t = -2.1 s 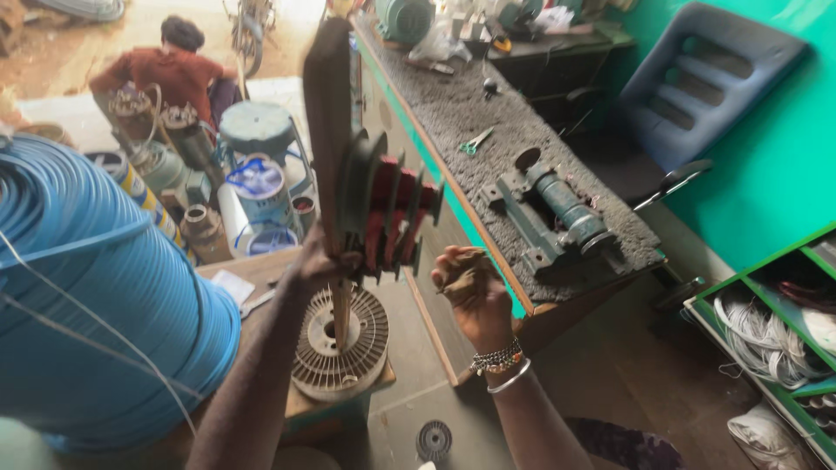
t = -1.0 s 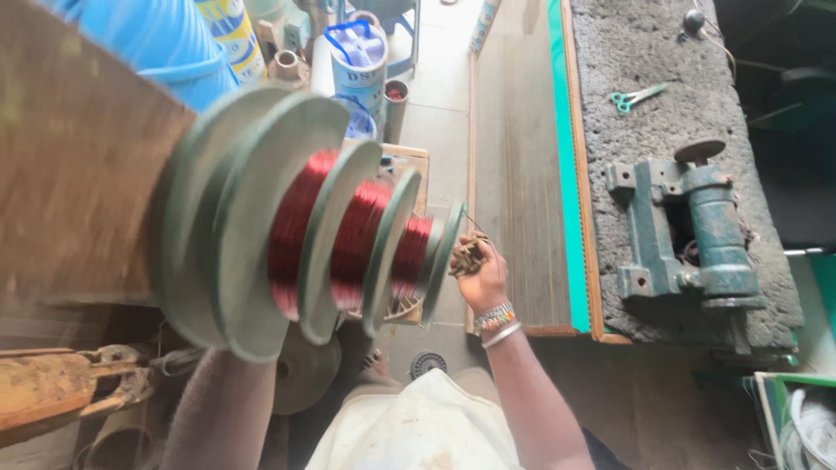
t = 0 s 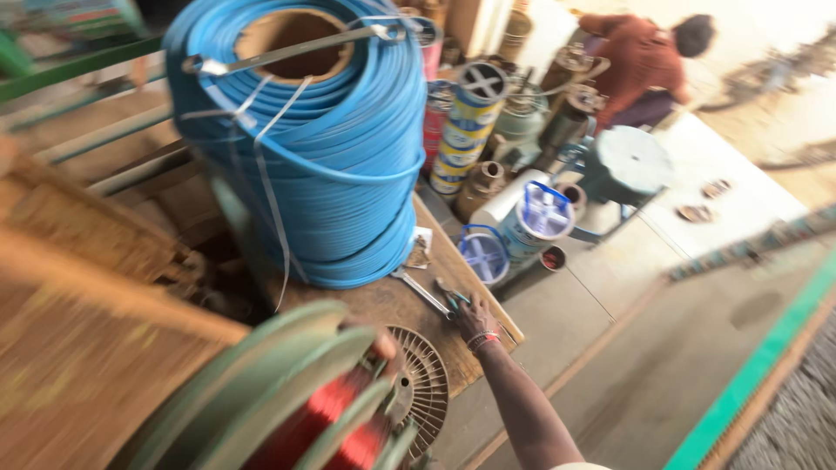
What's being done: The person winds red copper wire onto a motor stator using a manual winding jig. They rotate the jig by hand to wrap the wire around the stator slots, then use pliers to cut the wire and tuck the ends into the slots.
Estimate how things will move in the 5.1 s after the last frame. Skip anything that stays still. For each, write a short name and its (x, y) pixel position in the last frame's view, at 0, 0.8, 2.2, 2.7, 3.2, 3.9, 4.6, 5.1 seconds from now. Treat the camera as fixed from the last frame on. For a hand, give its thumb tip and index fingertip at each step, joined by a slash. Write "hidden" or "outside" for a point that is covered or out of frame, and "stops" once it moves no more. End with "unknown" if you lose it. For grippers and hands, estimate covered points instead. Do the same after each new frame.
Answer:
wooden winding jig with green formers and red wire: (307, 411) (333, 301) (361, 285) (365, 279) (368, 278) (339, 281) outside outside
blue-handled cutting pliers: (451, 300) outside outside outside outside outside (462, 310) (466, 310)
left hand: (351, 313)/(363, 275) (318, 340)/(326, 295) (332, 346)/(350, 304) (340, 338)/(361, 298) (340, 340)/(366, 302) (324, 336)/(348, 290) outside outside
right hand: (450, 312)/(454, 296) outside outside outside outside outside (465, 322)/(462, 294) (416, 334)/(412, 333)

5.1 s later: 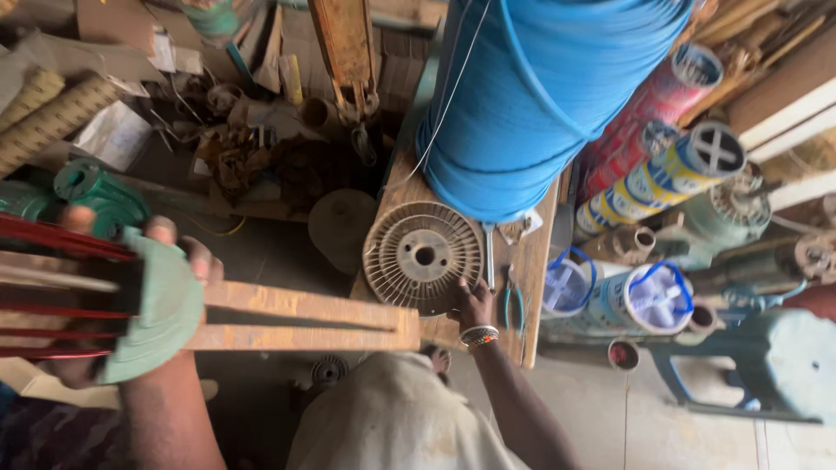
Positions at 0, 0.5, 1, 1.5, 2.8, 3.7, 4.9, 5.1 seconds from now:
wooden winding jig with green formers and red wire: (91, 298) (312, 243) (443, 233) (453, 238) (455, 223) stops
white tying string: (448, 104) (448, 104) (448, 104) (448, 104) (448, 104) (311, 105) (380, 135) (376, 136)
left hand: (113, 284)/(137, 233) (339, 273)/(359, 238) (465, 254)/(456, 249) (465, 272)/(454, 259) (313, 219)/(313, 194) (231, 93)/(260, 119) (347, 151)/(351, 165) (343, 152)/(338, 152)
right hand: (461, 273)/(458, 272) (501, 339)/(504, 282) (560, 273)/(547, 257) (552, 257)/(541, 236) (494, 203)/(498, 176) (514, 304)/(505, 311) (440, 220)/(446, 209) (437, 212)/(437, 203)

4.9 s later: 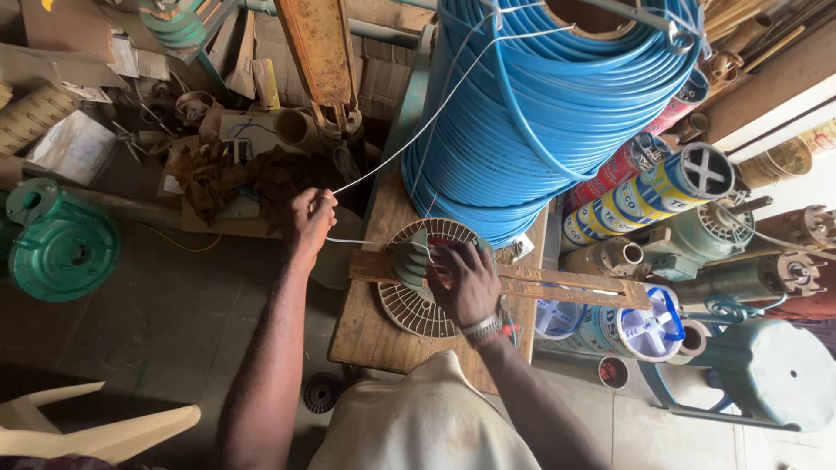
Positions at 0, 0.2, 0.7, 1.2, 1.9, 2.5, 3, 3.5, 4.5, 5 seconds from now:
white tying string: (366, 176) (361, 176) (459, 149) (456, 138) (444, 141) (427, 150) (426, 153) (434, 152) (443, 155) (437, 159)
left hand: (330, 190)/(335, 204) (326, 191)/(320, 189) (446, 286)/(446, 229) (453, 281)/(461, 230) (441, 280)/(437, 281) (440, 291)/(429, 289) (431, 290)/(432, 278) (429, 292)/(424, 287) (447, 286)/(449, 278) (441, 286)/(439, 285)
right hand: (432, 266)/(438, 254) (428, 254)/(428, 245) (439, 263)/(436, 249) (467, 260)/(465, 252) (464, 301)/(460, 292) (438, 295)/(440, 281) (433, 287)/(434, 276) (439, 292)/(439, 290) (456, 283)/(440, 267) (445, 285)/(429, 273)

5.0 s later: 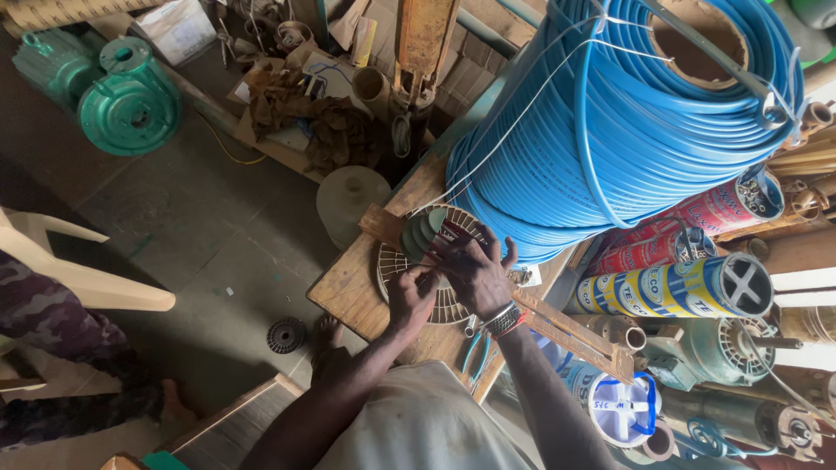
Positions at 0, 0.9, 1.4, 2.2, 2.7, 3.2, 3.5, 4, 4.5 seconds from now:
blue-handled cutting pliers: (477, 350) (477, 350) (477, 350) (477, 350) (477, 350) (477, 350) (477, 350) (477, 350) (485, 366)
right hand: (442, 273)/(432, 254) (462, 270)/(457, 260) (455, 281)/(451, 267) (452, 269)/(440, 259) (443, 269)/(437, 242) (461, 271)/(459, 256) (461, 270)/(463, 256) (466, 366)/(487, 359) (476, 379)/(476, 386)

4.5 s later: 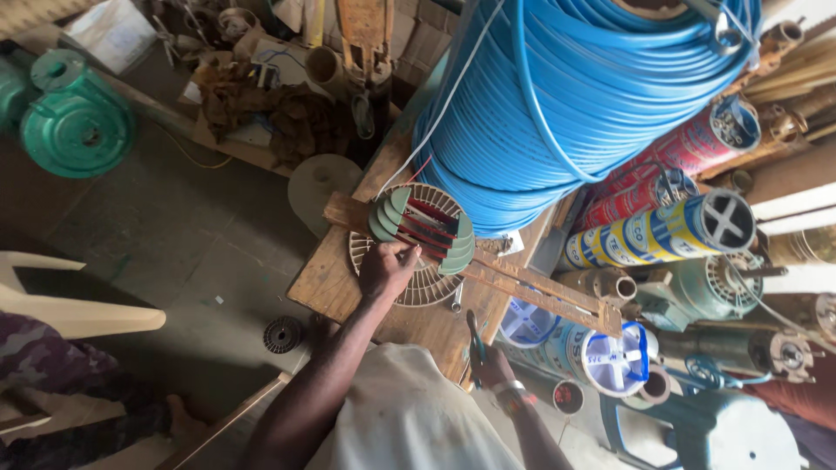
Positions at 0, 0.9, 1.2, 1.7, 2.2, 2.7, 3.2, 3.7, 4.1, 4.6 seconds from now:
blue-handled cutting pliers: (475, 339) (425, 282) (429, 335) (422, 321) stops
white tying string: (447, 102) (440, 96) (449, 108) (452, 93) (454, 90) (450, 100) (454, 110) (460, 104) (455, 99) (460, 90)
left hand: (420, 247)/(413, 250) (403, 254)/(397, 252) (398, 263)/(391, 264) (420, 263)/(404, 269) (401, 258)/(401, 253) (415, 242)/(409, 243) (410, 247)/(407, 245) (413, 245)/(414, 237) (421, 244)/(417, 243) (418, 248)/(420, 245)
right hand: (470, 352)/(471, 359) (422, 309)/(414, 301) (438, 356)/(437, 353) (410, 305)/(424, 283) (419, 267)/(419, 265) (425, 268)/(433, 252) (420, 261)/(418, 246) (421, 251)/(422, 248) (425, 256)/(423, 246) (427, 244)/(420, 229)

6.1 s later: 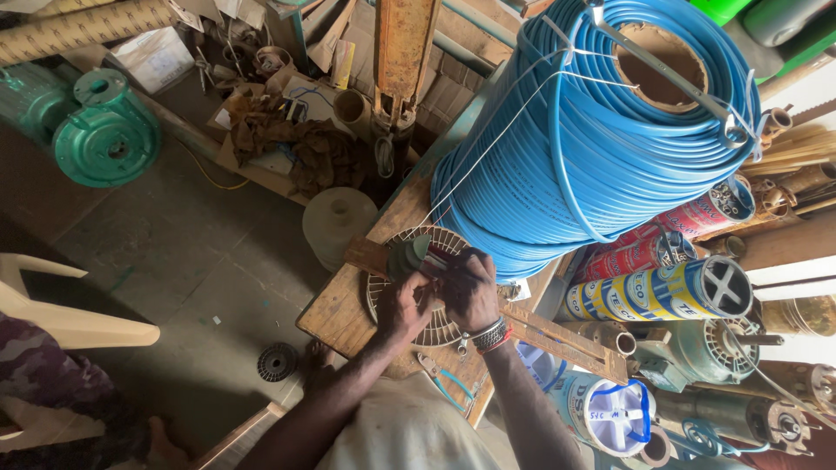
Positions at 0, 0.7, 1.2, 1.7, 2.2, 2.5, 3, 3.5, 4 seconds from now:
blue-handled cutting pliers: (441, 377) (441, 377) (441, 377) (441, 377) (441, 377) (441, 377) (441, 375) (446, 384) (434, 318)
left hand: (433, 288)/(427, 288) (434, 283)/(438, 278) (429, 287)/(427, 280) (429, 290)/(426, 285) (427, 289)/(427, 284) (429, 290)/(423, 286) (431, 295)/(432, 286) (415, 278)/(419, 278) (415, 279)/(409, 280)
right hand: (442, 283)/(441, 271) (442, 295)/(431, 282) (437, 278)/(440, 265) (433, 286)/(425, 268) (429, 285)/(423, 269) (446, 285)/(450, 275) (453, 391)/(462, 384) (450, 405)/(446, 399) (434, 359)/(415, 334)

